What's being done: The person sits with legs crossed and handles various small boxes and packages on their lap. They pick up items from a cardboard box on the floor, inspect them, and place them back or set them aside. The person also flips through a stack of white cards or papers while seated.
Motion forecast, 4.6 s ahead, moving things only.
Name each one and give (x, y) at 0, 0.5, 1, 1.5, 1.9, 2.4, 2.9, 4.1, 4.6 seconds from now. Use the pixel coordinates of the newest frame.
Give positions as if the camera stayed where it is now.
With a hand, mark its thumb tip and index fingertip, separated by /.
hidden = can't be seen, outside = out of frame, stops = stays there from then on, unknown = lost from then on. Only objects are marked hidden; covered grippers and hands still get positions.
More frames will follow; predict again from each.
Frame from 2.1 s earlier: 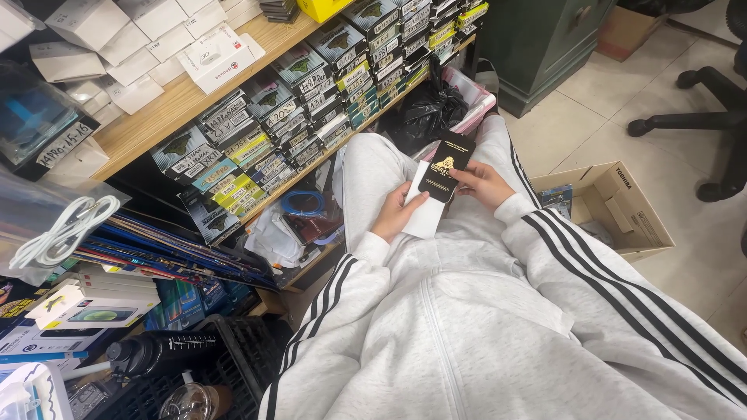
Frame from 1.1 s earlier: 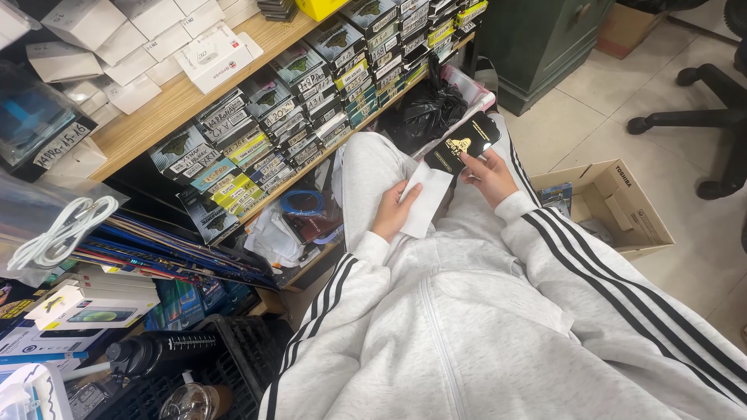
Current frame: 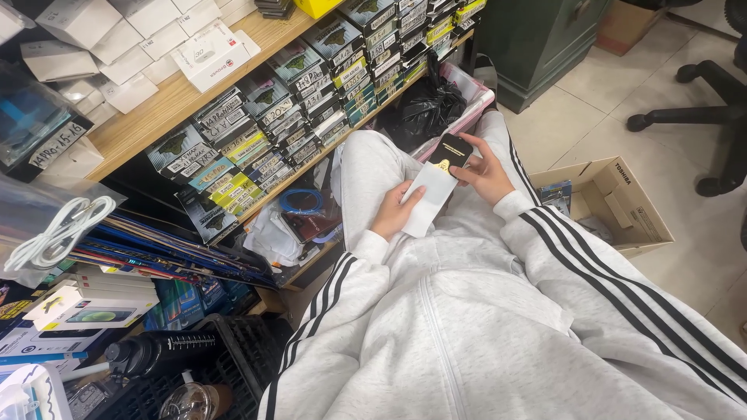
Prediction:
white paper sleeve: (427, 199) (425, 202) (426, 199) (593, 158) (601, 235) hidden hidden hidden hidden
stack of white sleeved screen protectors: hidden hidden hidden hidden hidden hidden hidden (622, 180) (508, 164)
left hand: (428, 187)/(429, 185) (428, 188)/(433, 188) (426, 185)/(430, 181) (417, 181)/(428, 182) (421, 183)/(431, 183) (423, 184)/(433, 185) (423, 185)/(433, 187) (460, 182)/(459, 176) (511, 193)/(498, 160)
right hand: (448, 172)/(459, 135) (447, 177)/(446, 156) (441, 183)/(435, 167) (611, 170)/(642, 156) (615, 240)/(636, 217) (568, 251)/(564, 248) (548, 252)/(558, 245) (639, 189)/(634, 184) (538, 144)/(534, 120)

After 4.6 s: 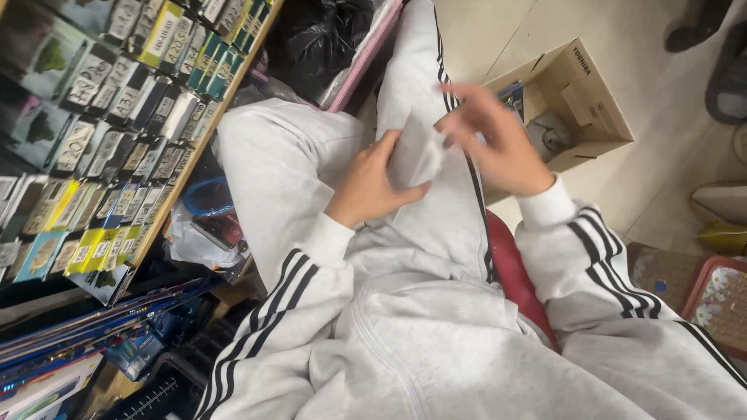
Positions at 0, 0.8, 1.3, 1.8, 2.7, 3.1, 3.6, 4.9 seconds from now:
stack of white sleeved screen protectors: (417, 154) (362, 163) (354, 165) (311, 191) (254, 203) (246, 194) (245, 202) hidden
silver and black antistatic screen protector box: (503, 148) (500, 134) (506, 110) (423, 73) (336, 236) (340, 245) (322, 236) (320, 231)
left hand: (428, 191)/(407, 139) (376, 145)/(358, 120) (362, 143)/(347, 118) (305, 172)/(293, 143) (225, 200)/(209, 178) (214, 201)/(205, 181) (228, 199)/(215, 169) (278, 187)/(298, 158)
right hand: (449, 125)/(439, 85) (497, 133)/(512, 111) (521, 103)/(534, 94) (470, 6)/(477, 10) (326, 271)/(314, 186) (340, 261)/(301, 190) (337, 248)/(300, 180) (328, 249)/(292, 175)

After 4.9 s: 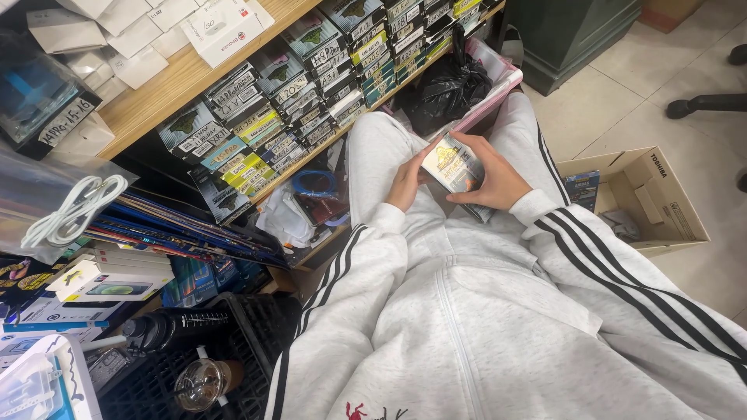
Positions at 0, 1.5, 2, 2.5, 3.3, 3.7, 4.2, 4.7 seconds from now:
silver and black antistatic screen protector box: (458, 173) (219, 234) (212, 230) (211, 221) (210, 188) (217, 191) (217, 191) hidden
left hand: (422, 148)/(441, 136) (219, 249)/(199, 250) (209, 247)/(197, 252) (215, 234)/(198, 259) (227, 192)/(252, 204) (337, 160)/(357, 178) (438, 130)/(446, 142) (462, 166)/(456, 171)
right hand: (449, 199)/(448, 132) (456, 177)/(452, 161) (456, 181)/(452, 168) (456, 179)/(449, 171) (457, 184)/(451, 176) (484, 152)/(481, 140) (587, 182)/(591, 179) (584, 186)/(599, 182)

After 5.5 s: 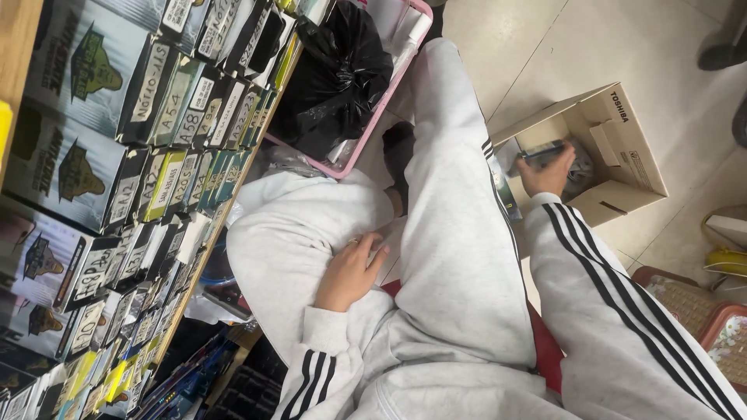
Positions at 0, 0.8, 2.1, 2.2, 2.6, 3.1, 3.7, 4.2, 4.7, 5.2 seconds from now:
blue Airbag screen protector box: (542, 156) (523, 179) (393, 225) (408, 232) (403, 245) (414, 234) (420, 235) (398, 234) (506, 199) (552, 184)
thin stack of white sleeved screen protectors: hidden hidden hidden hidden hidden hidden hidden (366, 232) (407, 232) (414, 239)
left hand: (385, 250)/(379, 242) (367, 252)/(377, 233) (332, 235)/(350, 229) (344, 234)/(371, 225) (361, 233)/(387, 234) (368, 227)/(380, 246) (375, 220)/(394, 226) (354, 219)/(368, 219) (369, 218)/(369, 214) (373, 224)/(374, 223)
right hand: (521, 161)/(562, 141) (506, 203)/(558, 140) (397, 254)/(368, 190) (416, 269)/(381, 203) (410, 234)/(388, 215) (407, 275)/(356, 230) (411, 285)/(383, 207) (413, 289)/(398, 188) unknown

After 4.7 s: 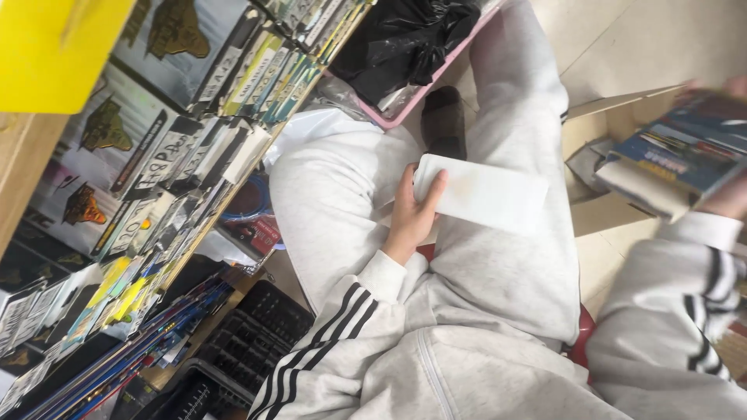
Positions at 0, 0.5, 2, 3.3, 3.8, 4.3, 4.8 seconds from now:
blue Airbag screen protector box: (574, 180) (594, 179) hidden hidden hidden hidden hidden
thin stack of white sleeved screen protectors: (481, 194) (491, 201) (428, 285) (407, 311) (410, 297) stops
white paper sleeve: hidden hidden hidden (429, 263) (429, 264) (412, 245) (414, 253)
white screen protector with gold logo: hidden hidden hidden hidden (463, 231) (520, 199) (444, 234)
left hand: (448, 171)/(436, 169) (454, 178)/(446, 178) (439, 278)/(417, 229) (394, 298)/(400, 262) (423, 282)/(415, 248) (402, 268)/(395, 239) (414, 275)/(400, 238)

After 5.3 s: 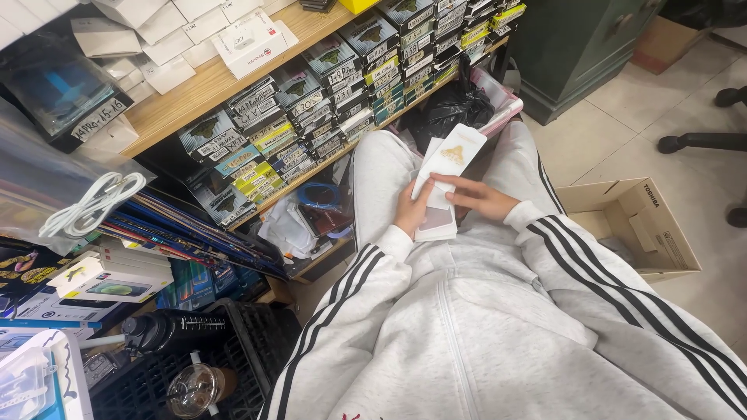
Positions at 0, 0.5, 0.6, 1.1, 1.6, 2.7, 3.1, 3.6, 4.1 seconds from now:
right hand: (444, 193)/(431, 176) (469, 163)/(471, 140) (451, 182)/(442, 158) (477, 154)/(485, 132) (458, 173)/(452, 153) (453, 180)/(449, 154) (462, 170)/(459, 151) (445, 198)/(432, 178) (469, 164)/(477, 138)

